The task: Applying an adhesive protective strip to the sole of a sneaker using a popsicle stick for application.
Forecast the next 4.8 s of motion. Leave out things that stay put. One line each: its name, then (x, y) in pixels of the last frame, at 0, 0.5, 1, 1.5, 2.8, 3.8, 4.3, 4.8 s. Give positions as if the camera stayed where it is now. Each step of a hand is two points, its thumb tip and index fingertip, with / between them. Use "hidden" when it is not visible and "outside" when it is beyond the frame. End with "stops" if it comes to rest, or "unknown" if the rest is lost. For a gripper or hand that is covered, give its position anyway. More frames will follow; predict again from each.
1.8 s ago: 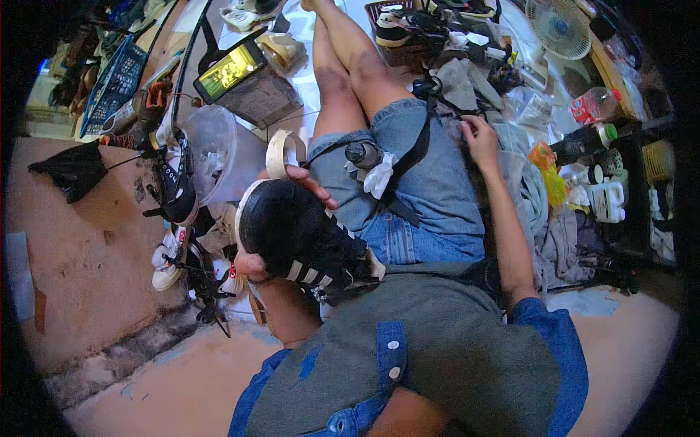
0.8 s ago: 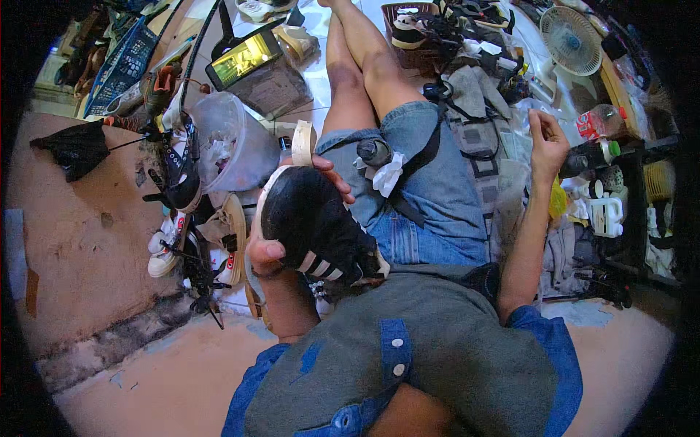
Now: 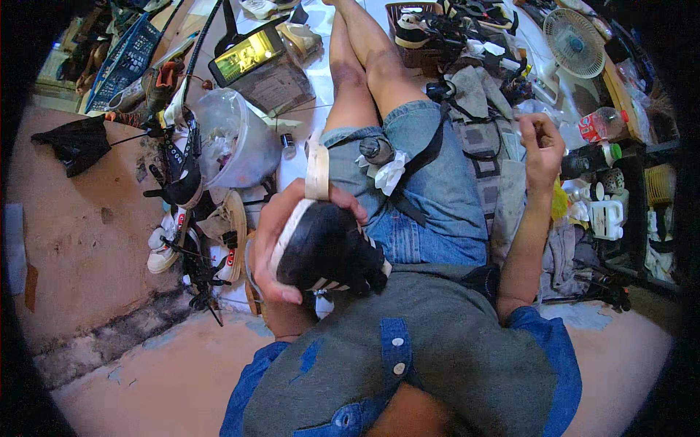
black sneaker with white stripes: (326, 247) (357, 306) (348, 293) (320, 255) (357, 270) (358, 266) (369, 265) (368, 267)
long cream sole strip: (317, 166) (387, 195) (458, 175) (465, 142) (443, 213) (451, 206) (457, 209) (454, 211)
small bottle with dark cap: (374, 151) (374, 151) (374, 151) (374, 151) (372, 152) (564, 92) (532, 124) hidden
crumpled white tissue: (389, 173) (389, 173) (389, 173) hidden (377, 174) (525, 98) (515, 123) (520, 124)
left hand: (293, 303)/(338, 193) (345, 352)/(397, 271) (334, 338)/(381, 256) (284, 311)/(351, 214) (342, 302)/(387, 253) (341, 292)/(386, 249) (360, 298)/(397, 252) (361, 299)/(401, 254)
right hand: (521, 118)/(517, 117) (369, 199)/(348, 163) (476, 146)/(507, 122) (565, 140)/(572, 121) (388, 174)/(379, 143) (533, 96)/(541, 88) (513, 122)/(532, 124) (508, 99)/(511, 92)

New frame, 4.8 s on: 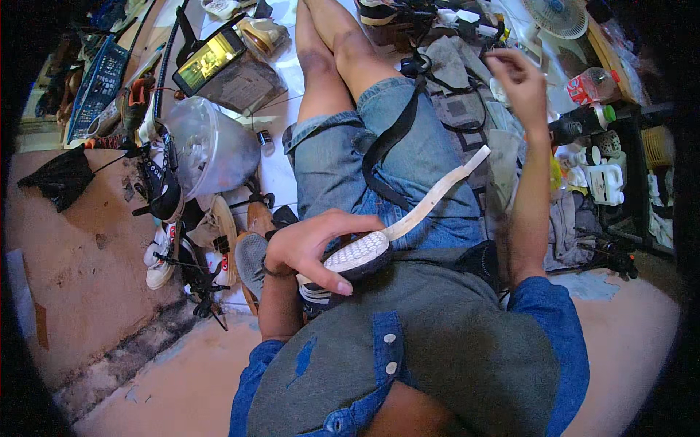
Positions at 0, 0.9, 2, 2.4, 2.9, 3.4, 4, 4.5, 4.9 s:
black sneaker with white stripes: (350, 262) (345, 265) (337, 255) (344, 251) (358, 257) (308, 237) (364, 208) (329, 264) (331, 265)
long cream sole strip: (436, 193) (434, 196) (411, 179) (384, 198) (397, 201) (408, 179) (425, 130) (405, 176) (424, 162)
black strap: (385, 144) (522, 64) (455, 86) stops
left hand: (345, 296)/(385, 244) (330, 300)/(376, 249) (345, 281)/(338, 221) (363, 273)/(338, 214) (373, 278)/(349, 220) (325, 253)/(335, 215) (390, 237)/(359, 163) (353, 276)/(332, 237) (354, 276)/(334, 240)
right hand: (487, 66)/(490, 58) (549, 59)/(557, 74) (453, 139)/(490, 148) (364, 232)/(403, 189) (379, 220)/(408, 193) (417, 125)/(442, 115) (385, 183)/(469, 40) (363, 226)/(369, 154) (360, 227)/(359, 157)

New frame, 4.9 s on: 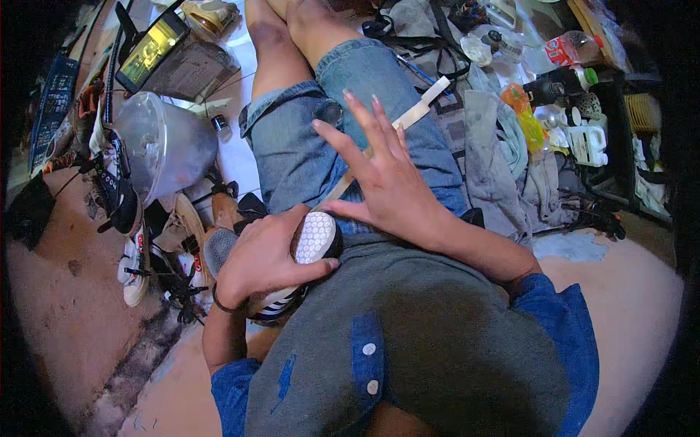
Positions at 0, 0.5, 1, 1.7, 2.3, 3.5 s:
right hand: (330, 209)/(320, 129) (329, 208)/(318, 125) (331, 208)/(316, 122) (328, 212)/(319, 126) (330, 207)/(318, 125) (331, 201)/(304, 156)

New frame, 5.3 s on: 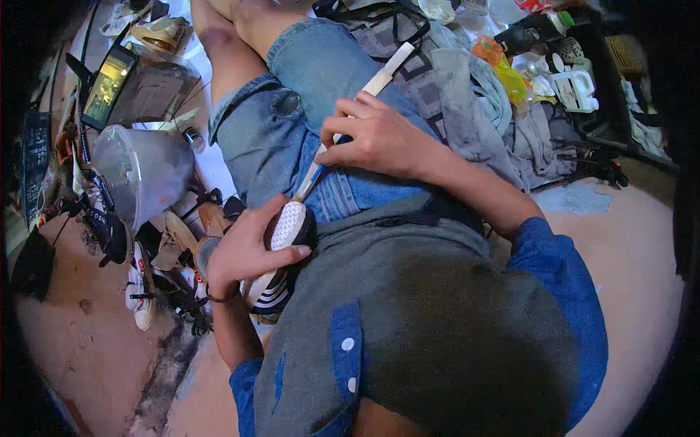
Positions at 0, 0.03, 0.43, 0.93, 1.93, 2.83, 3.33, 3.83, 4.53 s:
long cream sole strip: (366, 94) (365, 94) (364, 96) (366, 94) (361, 102) (361, 101) (352, 112) (351, 107) (350, 100)
thin blue applicator stick: (319, 166) (318, 166) (313, 171) (324, 156) (330, 150) (325, 152) (335, 144) (329, 147) (326, 140)
right hand: (339, 162)/(328, 159) (338, 163)/(328, 159) (334, 166)/(320, 161) (338, 165)/(324, 148) (322, 190)/(314, 180) (321, 189)/(316, 179) (401, 82)/(403, 78) (440, 51)/(445, 46) (433, 58)/(442, 49)

